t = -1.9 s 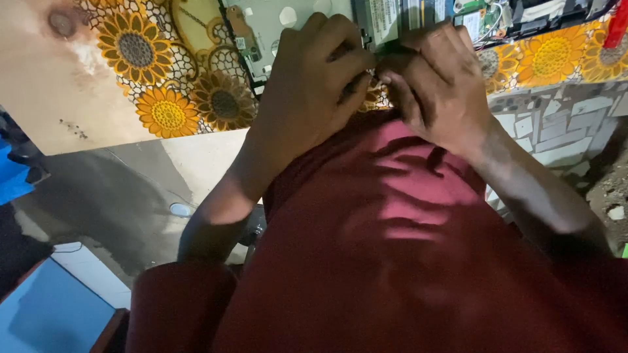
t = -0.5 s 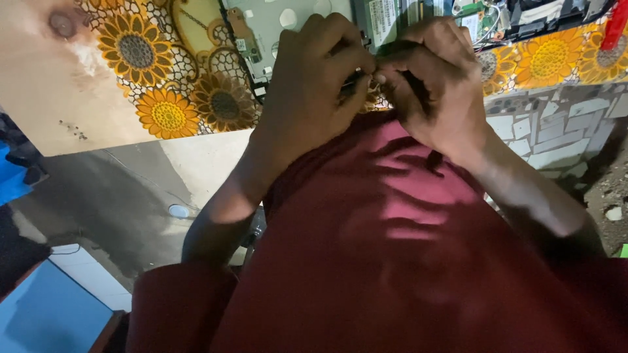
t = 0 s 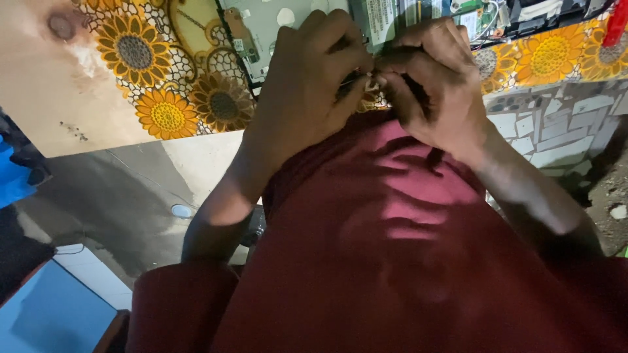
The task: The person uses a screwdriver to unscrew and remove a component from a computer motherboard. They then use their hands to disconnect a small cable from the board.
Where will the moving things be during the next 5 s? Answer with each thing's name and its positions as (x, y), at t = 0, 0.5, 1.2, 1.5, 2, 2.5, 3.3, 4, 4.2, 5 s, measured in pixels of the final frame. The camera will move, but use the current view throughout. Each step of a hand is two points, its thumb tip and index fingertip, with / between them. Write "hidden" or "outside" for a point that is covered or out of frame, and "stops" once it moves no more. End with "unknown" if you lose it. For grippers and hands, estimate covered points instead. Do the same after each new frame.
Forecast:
left hand: (367, 75)/(365, 67) (370, 72)/(366, 68) (363, 77)/(370, 54) (363, 73)/(373, 62) (362, 73)/(373, 60) (348, 74)/(375, 54) (363, 67)/(373, 57) (366, 73)/(369, 57) (366, 75)/(367, 60) (369, 69)/(371, 59)
right hand: (378, 69)/(382, 73) (383, 72)/(386, 79) (388, 75)/(387, 79) (390, 79)/(392, 82) (390, 77)/(390, 79) (388, 72)/(389, 74) (388, 70)/(391, 74) (389, 75)/(388, 78) (387, 73)/(390, 83) (396, 57)/(387, 55)

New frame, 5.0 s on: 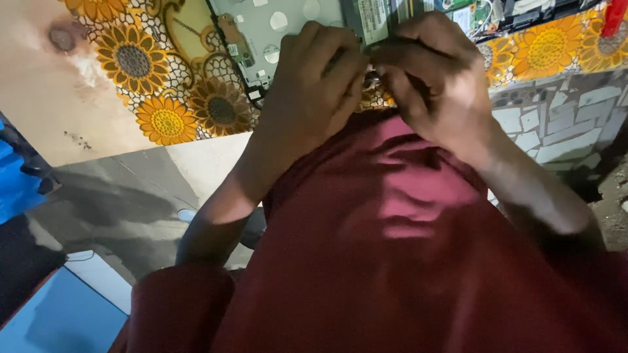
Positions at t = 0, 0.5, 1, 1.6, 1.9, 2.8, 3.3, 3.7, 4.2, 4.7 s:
small cable with white connector: (370, 68) hidden hidden (360, 75) (357, 74) (351, 72) (368, 83) stops
left hand: (359, 69)/(360, 59) (357, 69)/(357, 59) (355, 70)/(350, 67) (354, 77)/(353, 69) (358, 76)/(353, 66) (357, 79)/(355, 61) (369, 82)/(365, 79) (371, 79)/(365, 78) (369, 82)/(369, 70) (364, 74)/(368, 78)
right hand: (385, 56)/(376, 55) (372, 68)/(365, 63) (368, 64)/(368, 67) (385, 67)/(365, 65) (377, 71)/(367, 66) (396, 82)/(378, 77) (398, 74)/(385, 87) (388, 82)/(385, 80) (382, 74)/(379, 83) (384, 82)/(385, 77)

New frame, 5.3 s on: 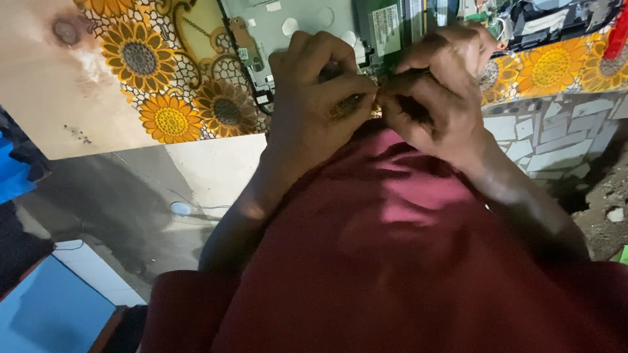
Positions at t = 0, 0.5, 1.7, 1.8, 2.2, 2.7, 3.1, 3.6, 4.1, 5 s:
small cable with white connector: (378, 88) hidden (365, 80) (364, 80) (375, 82) (375, 82) (375, 82) (376, 82) (371, 82) (363, 82)
left hand: (376, 93)/(372, 92) (370, 90)/(369, 87) (366, 86)/(367, 72) (365, 88)/(366, 73) (373, 82)/(371, 87) (371, 89)/(366, 90) (369, 83)/(363, 83) (373, 82)/(370, 74) (376, 79)/(363, 79) (365, 95)/(361, 69)
right hand: (380, 94)/(390, 94) (380, 85)/(391, 98) (380, 88)/(382, 94) (384, 89)/(383, 95) (386, 92)/(386, 93) (392, 91)/(389, 93) (386, 96)/(389, 95) (387, 88)/(385, 91) (394, 82)/(394, 94) (402, 78)/(385, 80)

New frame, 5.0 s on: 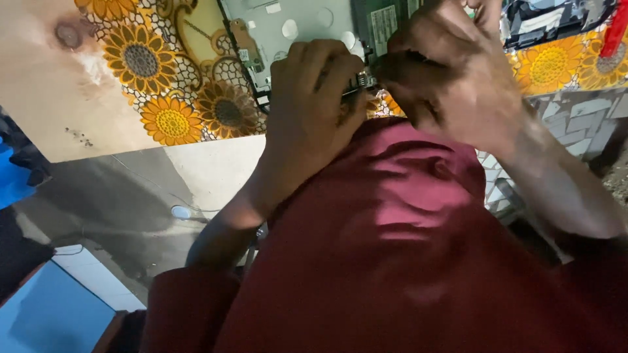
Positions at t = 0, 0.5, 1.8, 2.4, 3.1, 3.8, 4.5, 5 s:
small cable with white connector: (361, 80) (350, 81) (365, 72) (368, 61) (368, 68) (369, 69) (372, 67) (374, 66)
left hand: (364, 93)/(359, 68) (374, 101)/(349, 55) (357, 68)/(357, 50) (356, 60)/(361, 55) (360, 70)/(361, 69) (364, 73)/(363, 71) (368, 69)/(366, 65) (370, 69)/(370, 65)
right hand: (400, 76)/(384, 78) (369, 65)/(380, 72) (396, 81)/(394, 77) (391, 73)/(391, 67) (396, 67)/(393, 65) stops

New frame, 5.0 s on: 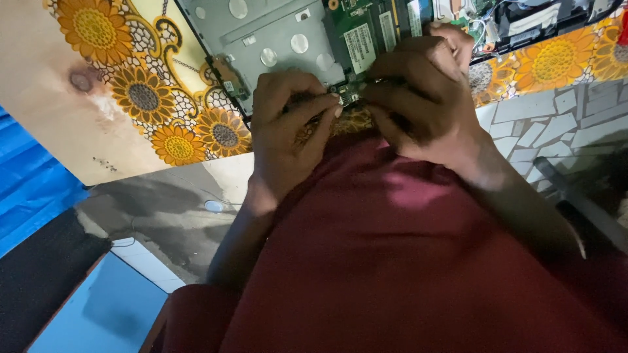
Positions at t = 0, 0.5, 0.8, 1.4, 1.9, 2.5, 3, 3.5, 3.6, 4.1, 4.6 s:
thin white antenna wire: (483, 35) (483, 35) (483, 35) (483, 35) (483, 35) (483, 35) (483, 35) (483, 35) (483, 35) (487, 30) (491, 26)
left hand: (337, 103)/(337, 99) (338, 101)/(338, 103) (339, 105)/(333, 100) (339, 102)/(340, 98) (342, 102)/(342, 97) (343, 99)/(345, 99) (356, 113)/(342, 104) (347, 102)/(344, 111) (351, 106)/(345, 111) (358, 109)/(341, 89) (387, 96)/(381, 93)
right hand: (365, 96)/(362, 95) (369, 100)/(363, 99) (364, 98)/(363, 101) (386, 90)/(370, 91) (389, 91)/(370, 92) (376, 81)/(368, 96) (374, 95)/(373, 86) (374, 81)/(376, 91) (371, 82)/(376, 91) (404, 99)/(400, 98) (489, 29)/(493, 13)

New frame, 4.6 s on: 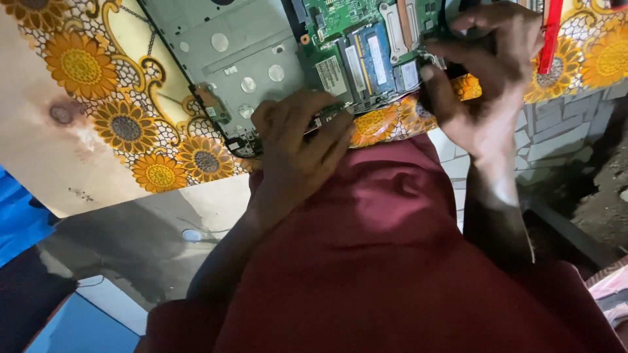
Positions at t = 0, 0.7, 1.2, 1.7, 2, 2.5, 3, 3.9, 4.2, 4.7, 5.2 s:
thin white antenna wire: (432, 61) (420, 78) (426, 84) (424, 84) (417, 89) (417, 87) (416, 87) (415, 76) (416, 74) (418, 79) (429, 78)
left hand: (351, 119)/(346, 117) (362, 103)/(372, 102) (372, 111)/(375, 100) (381, 99)/(391, 93) (381, 99)/(395, 86) (374, 104)/(387, 88) (373, 101)/(386, 95) (406, 65)/(403, 58) (408, 64)/(404, 57) (405, 61)/(405, 55) (411, 59)/(410, 58)
right hand: (427, 64)/(430, 52) (432, 55)/(434, 57) (436, 67)/(439, 73) (441, 66)/(438, 71) (439, 65)/(437, 64) (430, 64)/(431, 64) (432, 66)/(428, 62) (429, 64)/(425, 62) (435, 62)/(425, 64) (437, 66)/(431, 67) (465, 68)/(455, 68)

